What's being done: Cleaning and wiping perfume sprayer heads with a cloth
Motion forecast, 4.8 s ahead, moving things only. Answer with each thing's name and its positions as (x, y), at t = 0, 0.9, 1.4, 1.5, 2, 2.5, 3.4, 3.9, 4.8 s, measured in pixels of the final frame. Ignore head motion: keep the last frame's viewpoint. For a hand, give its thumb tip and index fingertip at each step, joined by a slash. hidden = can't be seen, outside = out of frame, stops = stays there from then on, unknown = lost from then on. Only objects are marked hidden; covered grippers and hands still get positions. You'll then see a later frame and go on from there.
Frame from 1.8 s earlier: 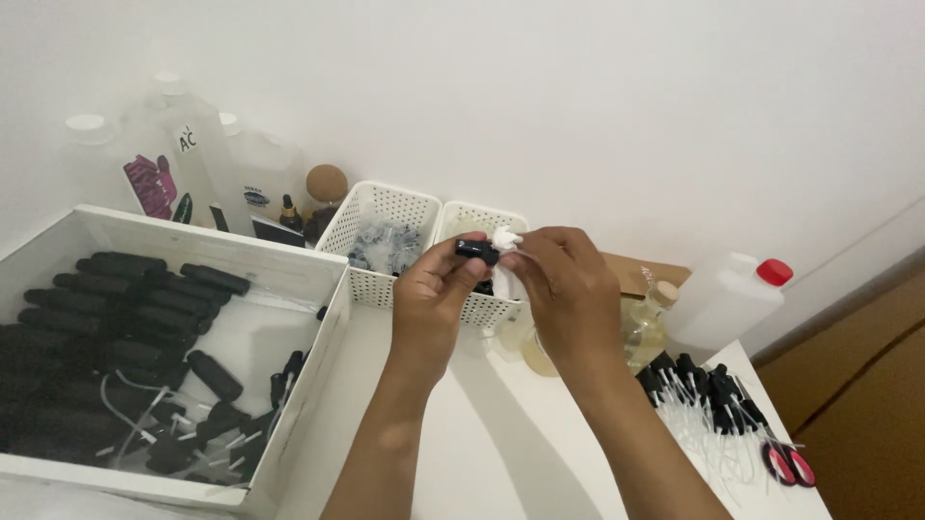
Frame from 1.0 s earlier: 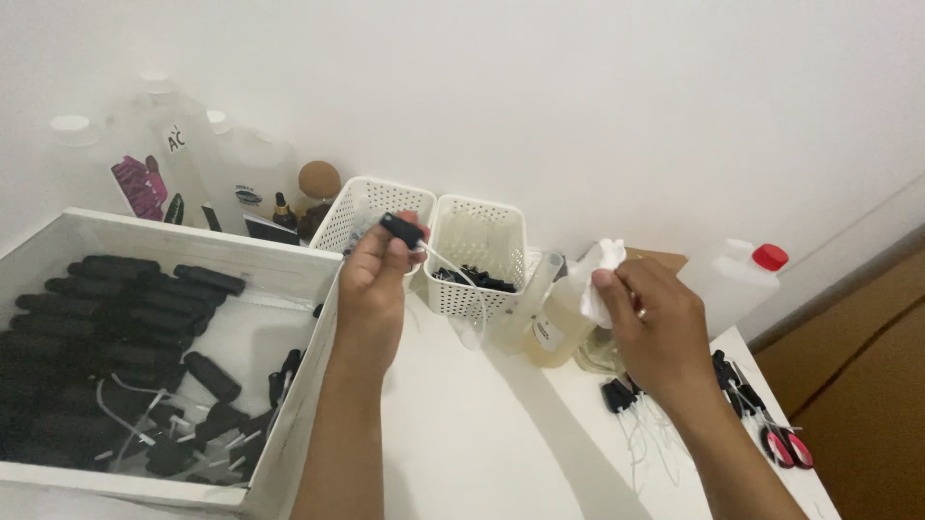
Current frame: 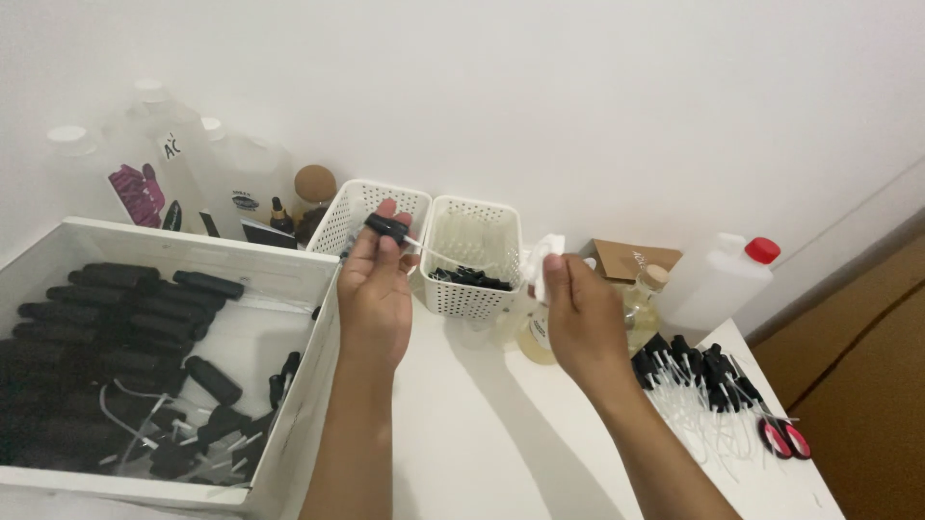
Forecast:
white wiping cloth: (545, 263) (557, 278) (534, 222) (501, 252) (544, 236) (512, 256) (514, 267) (519, 269) (520, 263)
black sprayer head with tube: (387, 228) (462, 242) (503, 265) (493, 276) (512, 277) (505, 280) (502, 290) (504, 291) (517, 284)
left hand: (386, 238)/(389, 208) (444, 245)/(454, 237) (486, 261)/(499, 260) (481, 264)/(488, 263) (504, 283)/(503, 273) (505, 275)/(500, 263) (505, 289)/(504, 276) (513, 298)/(507, 276) (503, 276)/(522, 276)
right hand: (555, 255)/(541, 293) (558, 285)/(575, 273) (539, 221)/(551, 230) (509, 262)/(518, 266) (546, 246)/(557, 257) (516, 271)/(528, 267) (519, 281)/(524, 275) (526, 283)/(527, 275) (535, 268)/(529, 261)

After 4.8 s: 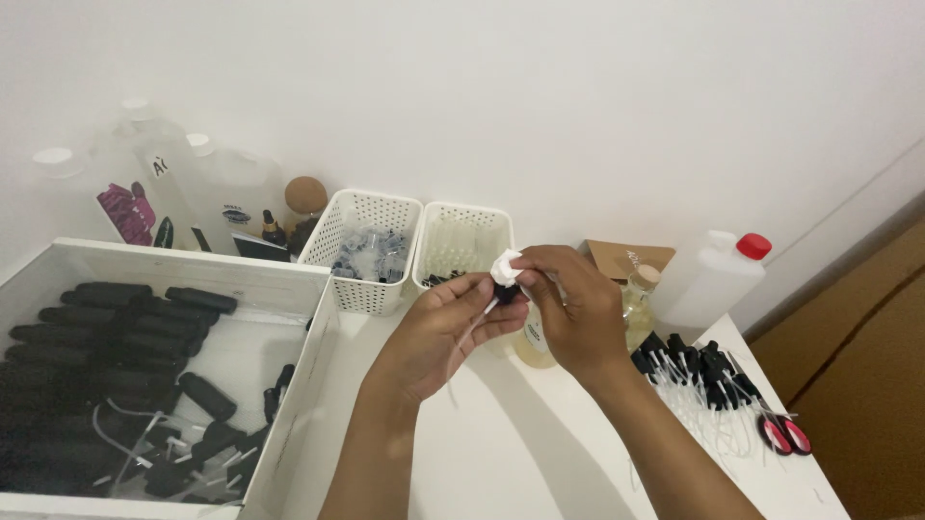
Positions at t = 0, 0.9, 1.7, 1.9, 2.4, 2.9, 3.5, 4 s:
white wiping cloth: (507, 269) (511, 250) (536, 241) (555, 254) (532, 283) (521, 293) (520, 266) (535, 282)
black sprayer head with tube: (506, 290) (500, 284) (500, 281) (497, 277) (460, 271) (469, 291) (500, 309) (491, 284)
left hand: (491, 283)/(511, 281) (509, 303)/(480, 281) (512, 303)/(467, 293) (501, 293)/(474, 280) (478, 274)/(471, 255) (506, 302)/(492, 288) (518, 297)/(520, 290) (481, 295)/(491, 276)
right hand: (522, 273)/(516, 267) (520, 253)/(521, 252) (539, 243)/(544, 242) (577, 255)/(570, 255) (594, 251)/(536, 265) (533, 276)/(527, 283) (511, 290)/(533, 274) (535, 292)/(556, 267)

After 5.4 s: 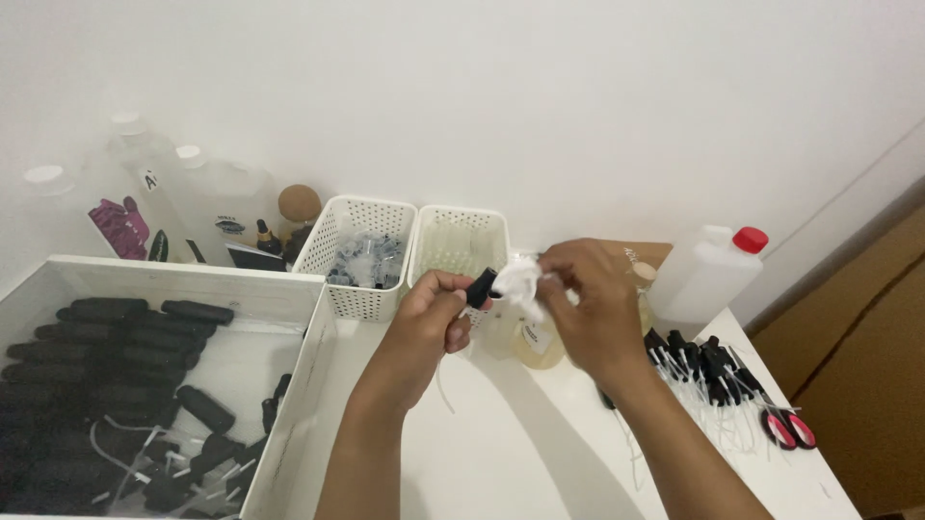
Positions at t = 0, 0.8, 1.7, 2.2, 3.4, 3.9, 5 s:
white wiping cloth: (520, 285) (495, 294) (521, 276) (525, 359) (708, 343) (695, 330) (702, 316)
black sprayer head with tube: (480, 287) (477, 305) (487, 298) (527, 284) hidden hidden hidden
black sprayer head with tube: hidden hidden hidden hidden hidden (272, 400) (285, 242)
left hand: (462, 295)/(478, 287) (463, 294)/(486, 293) (465, 289)/(495, 293) (522, 298)/(536, 271) (340, 299)/(348, 299) (255, 414)/(272, 398) (285, 293)/(287, 285)
right hand: (542, 280)/(539, 272) (514, 287)/(516, 284) (537, 273)/(544, 270) (528, 357)/(537, 353) (717, 340)/(719, 342) (705, 329)/(716, 323) (702, 315)/(710, 302)

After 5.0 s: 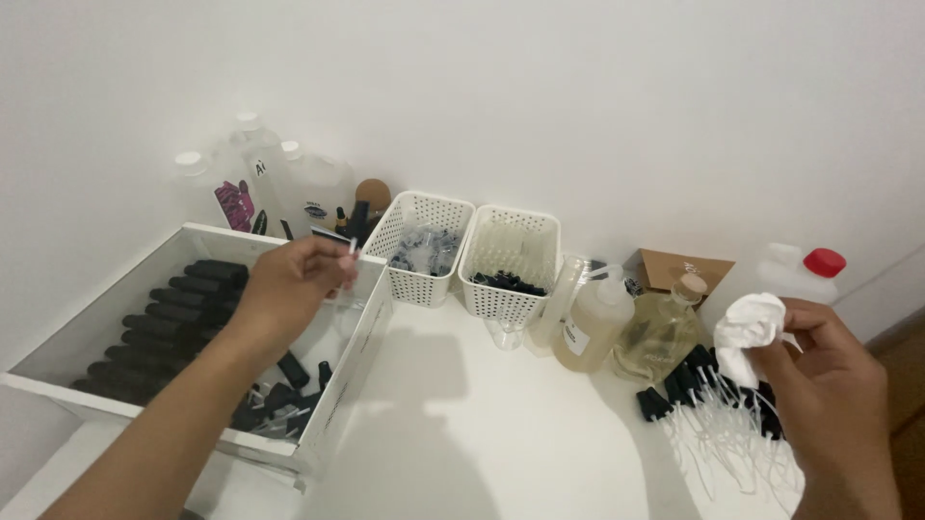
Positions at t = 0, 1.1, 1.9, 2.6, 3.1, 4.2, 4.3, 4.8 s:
white wiping cloth: (747, 332) (528, 281) (509, 279) (567, 316) (492, 286) (496, 295) (503, 292) (527, 326)
black sprayer head with tube: (357, 224) (503, 247) (487, 251) (417, 233) (469, 247) (478, 250) (482, 250) (444, 236)
left hand: (353, 267)/(355, 261) (519, 275)/(523, 268) (483, 255)/(488, 241) (413, 239)/(421, 224) (463, 252)/(471, 235) (467, 253)/(485, 235) (471, 253)/(490, 232) (443, 244)/(452, 224)
right hand: (747, 331)/(758, 319) (532, 280)/(512, 275) (515, 269)/(503, 267) (566, 307)/(579, 337) (497, 276)/(505, 300) (504, 279)/(499, 288) (511, 275)/(507, 288) (530, 316)/(535, 331)

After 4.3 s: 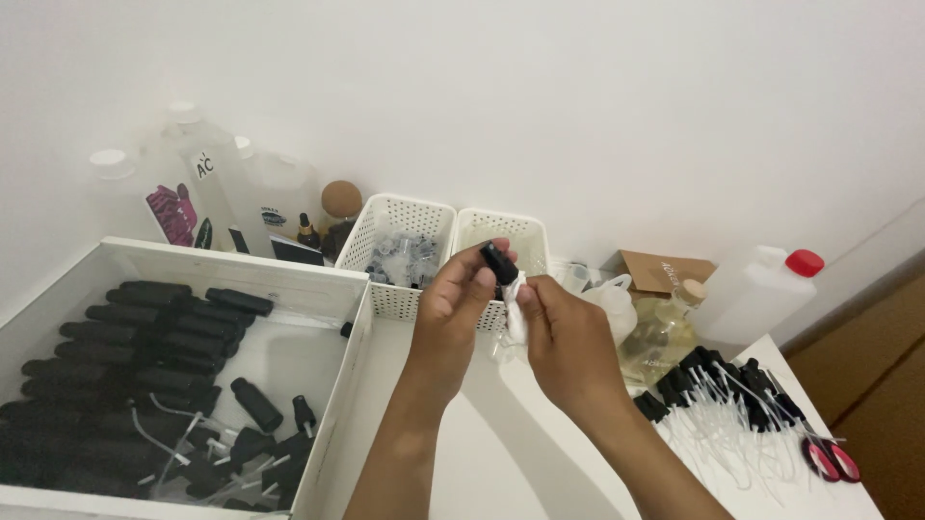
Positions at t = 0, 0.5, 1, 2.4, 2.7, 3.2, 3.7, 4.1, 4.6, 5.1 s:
white wiping cloth: (515, 308) (536, 342) (520, 299) (560, 262) (544, 293) (560, 273) (546, 262) (514, 293) (529, 272) (538, 258)
black sprayer head with tube: (499, 264) (443, 247) (505, 264) (525, 305) (519, 303) (537, 303) (524, 300) (517, 286) (508, 296) (510, 294)
left hand: (490, 270)/(503, 244) (445, 257)/(449, 233) (502, 277)/(483, 249) (513, 290)/(515, 303) (507, 288)/(516, 295) (525, 301)/(542, 304) (506, 291)/(523, 294) (501, 292)/(513, 298) (491, 285)/(521, 296) (489, 282)/(510, 288)
right hand: (525, 290)/(516, 303) (541, 332)/(543, 345) (526, 292)/(525, 303) (569, 256)/(582, 259) (552, 289)/(558, 291) (571, 272)/(578, 276) (561, 268)/(566, 270) (528, 300)/(526, 301) (546, 279)/(546, 281) (553, 264)/(558, 266)

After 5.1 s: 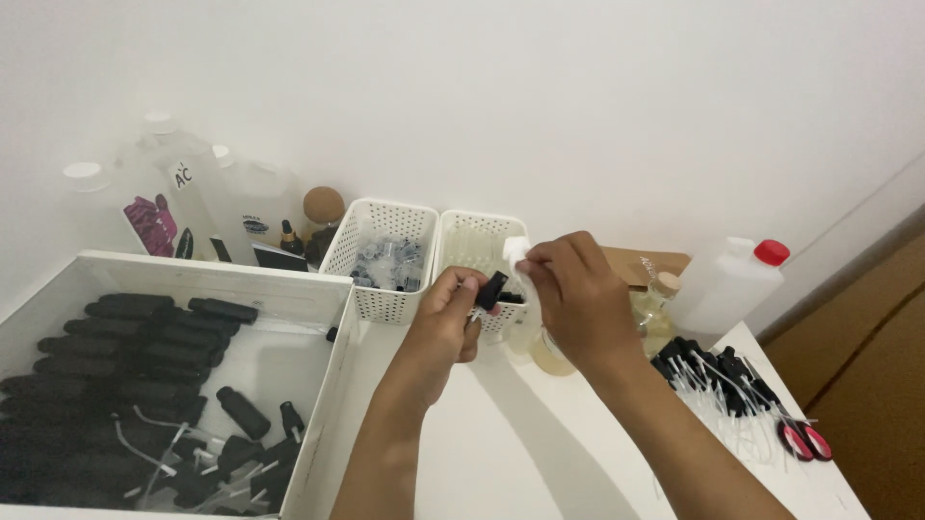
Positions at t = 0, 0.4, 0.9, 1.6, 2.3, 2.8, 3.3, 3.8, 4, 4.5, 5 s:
white wiping cloth: (516, 256) (496, 286) (522, 258) (485, 302) (530, 270) (527, 267) (517, 277) (501, 304) (496, 315) (531, 363) (710, 371)
black sprayer head with tube: (490, 292) (481, 294) (494, 296) (495, 290) (503, 301) (499, 294) (499, 299) (492, 310) (486, 318) (520, 291) (704, 333)
left hand: (469, 281)/(490, 286) (470, 280)/(494, 293) (473, 282)/(495, 290) (471, 292)/(495, 297) (491, 299)/(502, 297) (483, 294)/(503, 288) (488, 292)/(498, 298) (481, 295)/(509, 311) (480, 295)/(504, 313) (509, 292)/(530, 289) (458, 277)/(470, 270)
right hand: (531, 261)/(535, 263) (511, 292)/(513, 294) (540, 263)/(541, 265) (502, 308)/(500, 308) (545, 276)/(539, 275) (542, 269)/(538, 266) (529, 278)/(527, 279) (522, 303)/(513, 306) (519, 316)/(504, 313) (537, 347)/(526, 350) (719, 362)/(713, 361)

